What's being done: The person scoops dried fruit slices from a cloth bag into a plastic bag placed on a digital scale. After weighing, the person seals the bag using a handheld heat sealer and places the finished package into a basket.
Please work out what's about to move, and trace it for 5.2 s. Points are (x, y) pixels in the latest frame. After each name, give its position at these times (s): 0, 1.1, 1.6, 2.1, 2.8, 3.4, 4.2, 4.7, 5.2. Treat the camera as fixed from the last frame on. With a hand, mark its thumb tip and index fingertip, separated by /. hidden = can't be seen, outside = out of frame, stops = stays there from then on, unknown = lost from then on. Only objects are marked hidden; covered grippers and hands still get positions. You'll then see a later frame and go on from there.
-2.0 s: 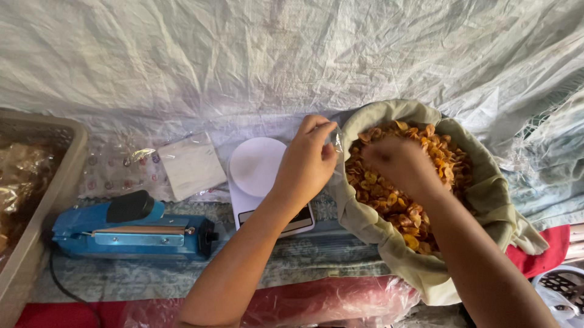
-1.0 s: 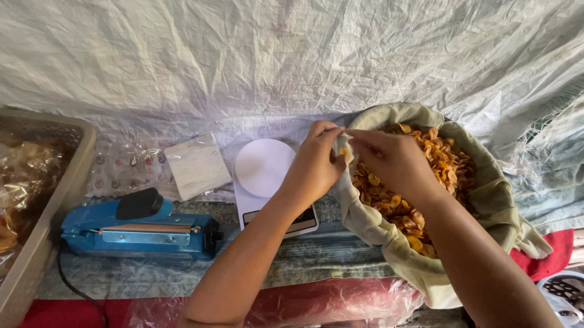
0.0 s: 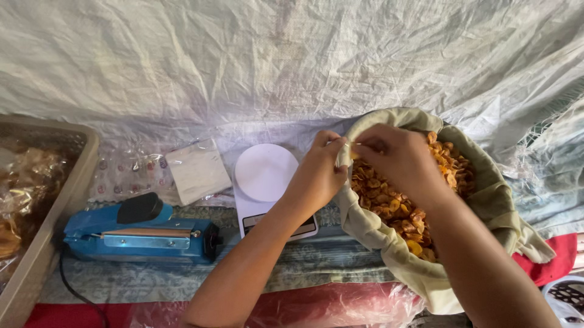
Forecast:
left hand: (343, 170)/(344, 142) (342, 164)/(342, 137) (343, 168)/(344, 140) (342, 173)/(341, 140) (340, 171)/(344, 143) (339, 160)/(337, 132) (340, 166)/(343, 144) (334, 160)/(332, 134) (340, 170)/(337, 138)
right hand: (359, 151)/(360, 144) (401, 163)/(400, 160) (382, 170)/(380, 166) (362, 156)/(360, 148) (380, 167)/(376, 159) (369, 154)/(371, 151) (346, 147)/(346, 140) (357, 168)/(358, 163) (354, 143)/(353, 135)

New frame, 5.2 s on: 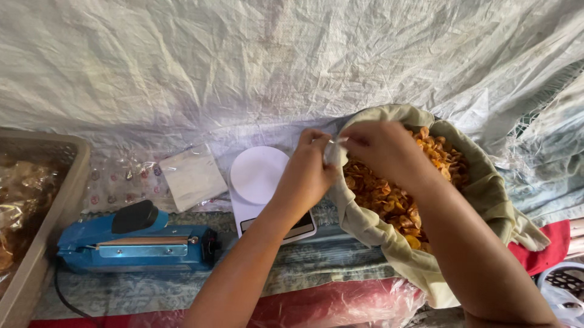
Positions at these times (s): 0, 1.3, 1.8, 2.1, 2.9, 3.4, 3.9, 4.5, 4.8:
small clear plastic bag: (333, 154) (338, 159) (336, 156) (340, 160) (339, 156) (340, 160) stops
left hand: (334, 170)/(330, 138) (335, 170)/(335, 144) (336, 168)/(332, 141) (337, 172)/(338, 148) (339, 167)/(337, 140) (339, 171)/(338, 145) (341, 174)/(339, 146) (342, 173)/(340, 146) (346, 175)/(339, 148)
right hand: (347, 142)/(345, 135) (368, 143)/(368, 139) (367, 185)/(373, 180) (379, 172)/(383, 170) (366, 177)/(367, 178) (371, 174)/(369, 175) (353, 154)/(352, 151) (374, 159)/(372, 154) (355, 156)/(355, 152)

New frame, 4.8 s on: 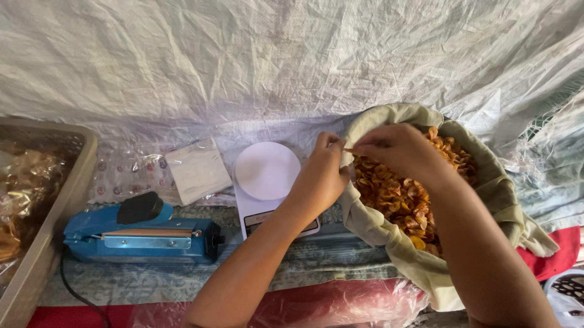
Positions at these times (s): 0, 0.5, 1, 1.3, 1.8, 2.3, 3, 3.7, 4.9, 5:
left hand: (350, 171)/(344, 144) (342, 163)/(339, 137) (346, 167)/(343, 137) (344, 163)/(341, 134) (347, 167)/(348, 146) (344, 164)/(346, 138) (348, 169)/(349, 145) (343, 162)/(341, 134) (344, 163)/(342, 136) (347, 167)/(344, 137)
right hand: (360, 153)/(360, 149) (358, 171)/(361, 165) (354, 152)/(347, 140) (364, 180)/(365, 169) (369, 150)/(371, 143) (366, 182)/(365, 174) (354, 154)/(356, 150) (364, 183)/(359, 172) (386, 168)/(384, 164) (385, 160)/(384, 158)

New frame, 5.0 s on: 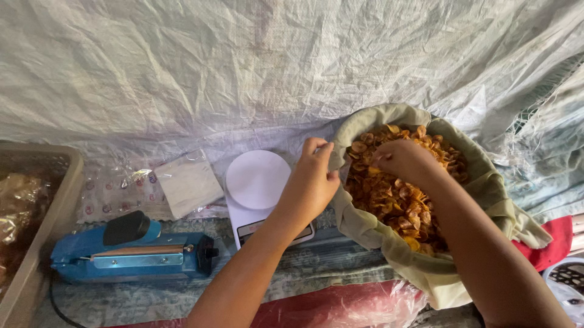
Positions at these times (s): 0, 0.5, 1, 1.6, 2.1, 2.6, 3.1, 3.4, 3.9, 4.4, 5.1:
small clear plastic bag: (339, 165) (341, 167) (338, 164) (338, 167) (338, 165) (333, 159) (338, 164) (338, 163) (333, 155) (317, 145) (331, 158)
left hand: (335, 173)/(330, 144) (337, 174)/(335, 143) (334, 171)/(331, 142) (334, 173)/(332, 147) (335, 175)/(332, 148) (333, 171)/(327, 144) (334, 174)/(333, 148) (333, 173)/(330, 145) (333, 165)/(331, 135) (321, 156)/(319, 129) (336, 164)/(334, 136)
right hand: (373, 164)/(373, 162) (360, 146)/(358, 139) (371, 160)/(368, 157) (363, 157)/(364, 154) (371, 141)/(367, 141) (363, 144)/(363, 140) (353, 148)/(353, 138) (366, 133)/(365, 130) (343, 156)/(337, 148) (418, 240)/(444, 186) (419, 160)/(417, 149)

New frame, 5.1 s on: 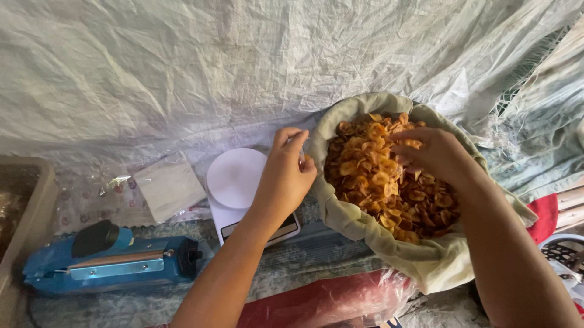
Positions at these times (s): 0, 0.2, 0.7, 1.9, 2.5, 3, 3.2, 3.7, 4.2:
small clear plastic bag: (304, 154) (307, 154) (319, 160) (328, 169) (327, 164) (332, 170) (331, 170) (324, 164) (330, 166)
yellow dried fruit slice: hidden hidden hidden hidden hidden (370, 149) (330, 161) hidden hidden
left hand: (309, 160)/(306, 132) (312, 162)/(310, 133) (314, 167)/(313, 138) (324, 177)/(323, 145) (324, 171)/(321, 139) (330, 177)/(327, 146) (336, 175)/(328, 145) (319, 169)/(316, 139) (334, 176)/(326, 144)
right hand: (395, 151)/(394, 140) (379, 183)/(381, 149) (397, 156)/(387, 142) (384, 161)/(381, 147) (367, 163)/(371, 155) (375, 143)/(372, 133) (340, 156)/(334, 145) (340, 182)/(337, 169) (345, 158)/(339, 142)

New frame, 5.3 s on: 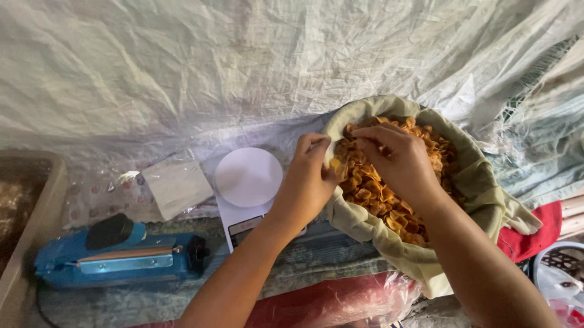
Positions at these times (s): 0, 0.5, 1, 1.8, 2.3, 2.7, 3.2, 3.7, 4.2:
small clear plastic bag: (336, 167) (315, 153) (309, 149) (337, 164) (334, 163) (335, 161) (337, 162) (341, 168) (323, 152)
left hand: (331, 172)/(329, 141) (321, 160)/(317, 130) (317, 157)/(312, 126) (335, 167)/(331, 137) (331, 166)/(330, 137) (332, 166)/(329, 136) (333, 167)/(331, 137) (340, 172)/(335, 140) (326, 160)/(322, 128)
right hand: (362, 143)/(355, 130) (354, 153)/(350, 143) (372, 151)/(367, 143) (379, 166)/(378, 153) (370, 173)/(372, 154) (380, 172)/(383, 162) (408, 158)/(392, 145) (379, 150)/(374, 141) (372, 161)/(371, 151)

